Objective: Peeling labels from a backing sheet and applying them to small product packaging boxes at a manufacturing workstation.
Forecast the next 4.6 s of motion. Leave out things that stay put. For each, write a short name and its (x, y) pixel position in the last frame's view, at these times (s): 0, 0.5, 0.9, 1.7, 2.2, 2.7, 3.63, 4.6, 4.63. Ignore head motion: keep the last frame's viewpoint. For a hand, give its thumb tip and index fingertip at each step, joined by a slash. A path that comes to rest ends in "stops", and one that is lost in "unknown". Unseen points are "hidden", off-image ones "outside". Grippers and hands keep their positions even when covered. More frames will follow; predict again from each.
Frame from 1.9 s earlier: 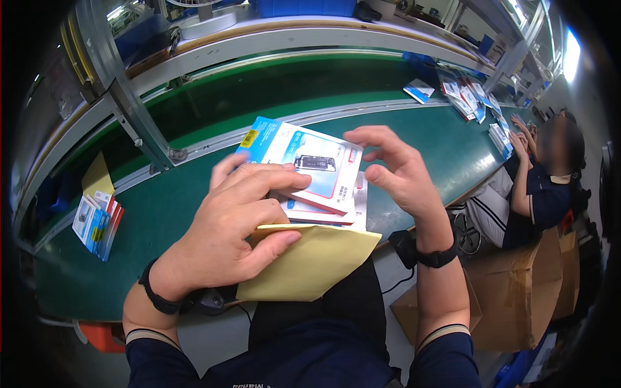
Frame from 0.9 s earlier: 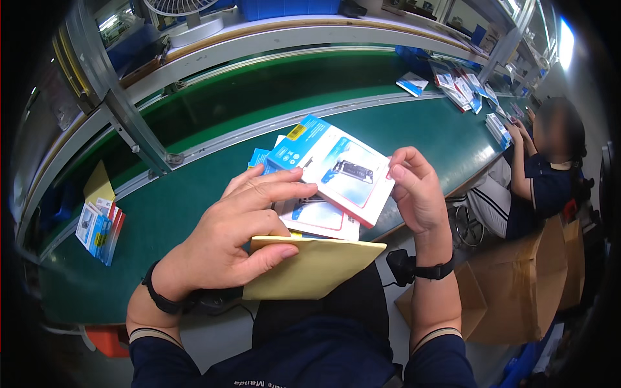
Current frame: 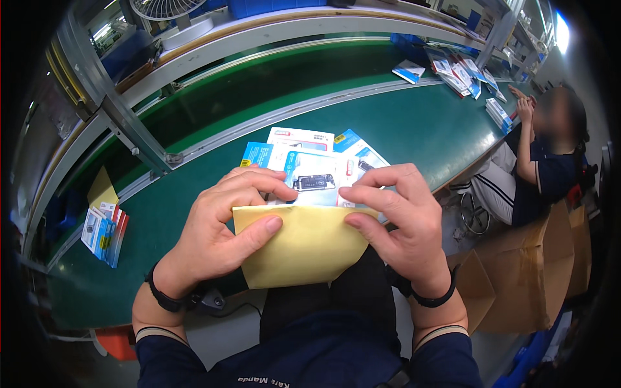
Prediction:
yellow label backing sheet: (303, 244) (298, 247) (297, 271) (299, 264) (297, 262) (298, 260) (301, 244) (305, 261) (305, 261)
blue and white product box: (303, 177) (303, 177) (302, 183) (304, 184) (305, 182) (307, 183) (373, 161) (364, 168) (364, 168)
blue and white product box: (301, 139) (301, 139) (301, 139) (301, 139) (301, 139) (301, 139) (300, 170) (296, 178) (296, 178)
left hand: (280, 225)/(262, 227) (281, 227)/(261, 228) (282, 243)/(259, 241) (284, 254)/(263, 245) (284, 249)/(266, 241) (281, 247)/(264, 241) (285, 225)/(266, 228) (290, 242)/(282, 235) (291, 245)/(284, 237)
right hand: (353, 215)/(351, 191) (344, 222)/(345, 208) (391, 187)/(389, 182) (357, 177)/(362, 179) (373, 169)/(384, 164) (353, 182)/(350, 155) (385, 182)/(395, 163) (358, 179)/(358, 175) (358, 173)/(357, 171)

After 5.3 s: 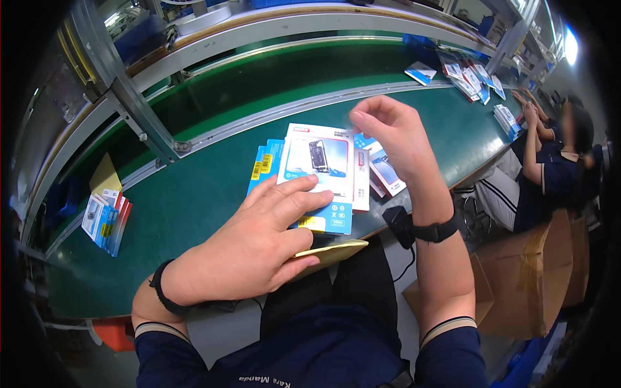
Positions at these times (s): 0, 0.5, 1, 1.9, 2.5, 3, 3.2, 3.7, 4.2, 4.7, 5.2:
yellow label backing sheet: (328, 256) (332, 248) (332, 247) (332, 245) (335, 258) (341, 255) (345, 257) (354, 267) (331, 243) (317, 254) (328, 261)
blue and white product box: (317, 177) (322, 177) (323, 178) (325, 179) (389, 134) (392, 155) (384, 157) (376, 150) (375, 142) stops
blue and white product box: (360, 178) (360, 178) (360, 178) (360, 178) (316, 174) stops
right hand: (354, 114)/(354, 114) (329, 120)/(330, 119) (329, 119)/(332, 120) (330, 131)/(330, 138) (423, 136)/(424, 121) (424, 144)/(423, 127) (412, 146)/(415, 131) (416, 141)/(413, 131) (367, 218)/(364, 199) (339, 222)/(331, 202) (361, 202)/(364, 194)

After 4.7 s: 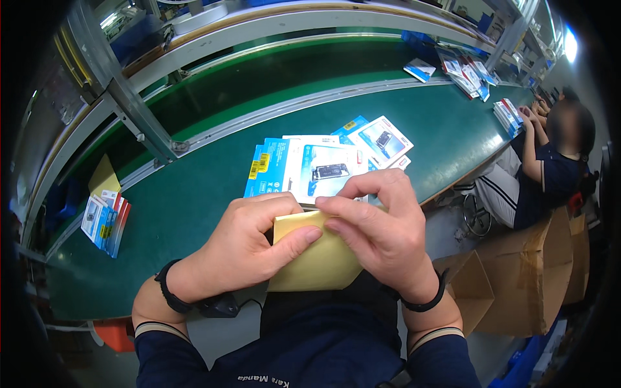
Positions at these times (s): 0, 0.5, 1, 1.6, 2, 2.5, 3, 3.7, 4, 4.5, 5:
yellow label backing sheet: (315, 254) (327, 261) (339, 244) (342, 239) (340, 239) (344, 246) (354, 263) (334, 249) (324, 253) (312, 269) (333, 248)
blue and white product box: (315, 171) (315, 171) (318, 173) (317, 173) (316, 174) (319, 174) (391, 137) (380, 141) stops
left hand: (314, 233)/(300, 232) (317, 235)/(297, 235) (320, 253)/(309, 238) (319, 254)/(307, 238) (317, 252)/(299, 243) (318, 259)/(299, 249) (327, 270)/(313, 261) (314, 238)/(305, 236) (324, 235)/(312, 232) (316, 221)/(310, 236) (315, 233)/(309, 230)
right hand: (337, 222)/(330, 202) (359, 202)/(363, 193) (375, 174)/(375, 160) (367, 172)/(367, 157) (370, 172)/(367, 150) (369, 170)/(379, 139) (423, 155)/(427, 144) (394, 186)/(402, 164) (337, 227)/(332, 205) (336, 244)/(329, 233) (367, 171)/(366, 172)

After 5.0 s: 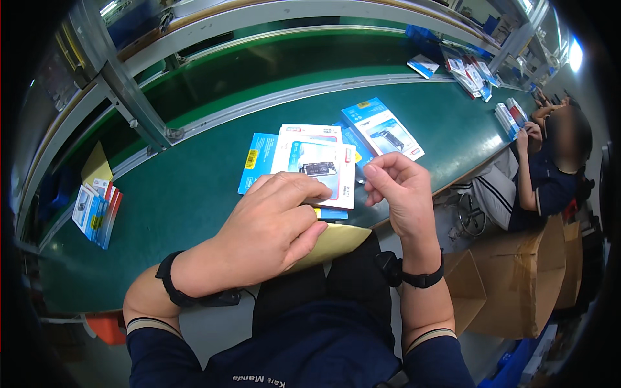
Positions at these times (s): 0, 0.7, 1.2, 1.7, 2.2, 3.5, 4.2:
yellow label backing sheet: (332, 243) (337, 242) (335, 244) (345, 247) (354, 269) (313, 223) (332, 247)
blue and white product box: (301, 169) (301, 169) (300, 170) (301, 170) (396, 129) stops
left hand: (314, 228)/(307, 225) (314, 232)/(306, 228) (314, 230)/(306, 226) (320, 249)/(309, 244) (330, 265)/(315, 261) (283, 164)/(287, 175) (319, 235)/(318, 206)
right hand: (368, 165)/(367, 166) (354, 165)/(362, 176) (351, 178)/(359, 197) (350, 170)/(351, 148) (432, 146)/(434, 133) (363, 211)/(370, 176) (355, 221)/(356, 199)

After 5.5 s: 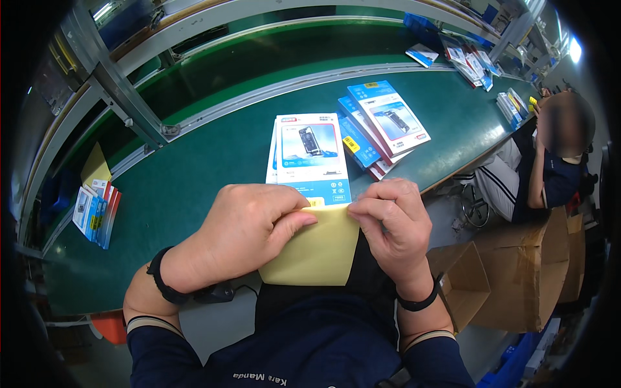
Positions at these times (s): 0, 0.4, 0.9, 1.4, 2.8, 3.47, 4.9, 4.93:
yellow label backing sheet: (312, 247) (310, 245) (310, 253) (321, 249) (308, 228) (309, 224) (192, 250) (194, 251)
blue and white product box: (311, 158) (311, 158) (311, 158) (311, 158) (311, 158) (311, 158) (263, 170) (262, 171)
stack of blue and white product boxes: (309, 170) (309, 170) (309, 170) (309, 170) (309, 170) (309, 170) (265, 182) (264, 184)
left hand: (309, 220)/(300, 213) (309, 220)/(298, 214) (309, 226)/(299, 219) (320, 236)/(305, 226) (298, 181)/(292, 186) (300, 184)/(294, 186) (174, 181)/(183, 193) (177, 184)/(185, 195)
right hand: (354, 211)/(361, 206) (350, 212)/(356, 201) (353, 219)/(361, 214) (356, 227)/(364, 223) (376, 215)/(374, 200) (376, 208)/(383, 202) (336, 157)/(332, 160) (336, 160)/(332, 163)

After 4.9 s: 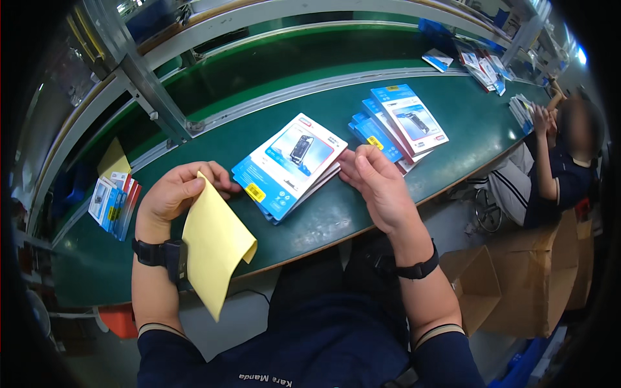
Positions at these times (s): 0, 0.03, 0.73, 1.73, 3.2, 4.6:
yellow label backing sheet: (215, 242) (218, 244) (208, 224) (248, 238) (252, 235) (262, 219)
blue and white product box: (291, 165) (290, 166) (274, 183) (276, 183) (277, 183) (409, 117)
stack of blue and white product boxes: (293, 177) (292, 178) (276, 192) stops
left hand: (201, 174)/(208, 186) (203, 176)/(210, 189) (177, 162)/(186, 173) (216, 179)/(223, 194) (220, 179)/(227, 189) (223, 167)/(230, 176)
right hand: (360, 154)/(356, 157) (360, 157)/(356, 160) (327, 173)/(326, 169) (318, 182)/(327, 176) (325, 180)/(317, 162) (433, 136)/(433, 105)

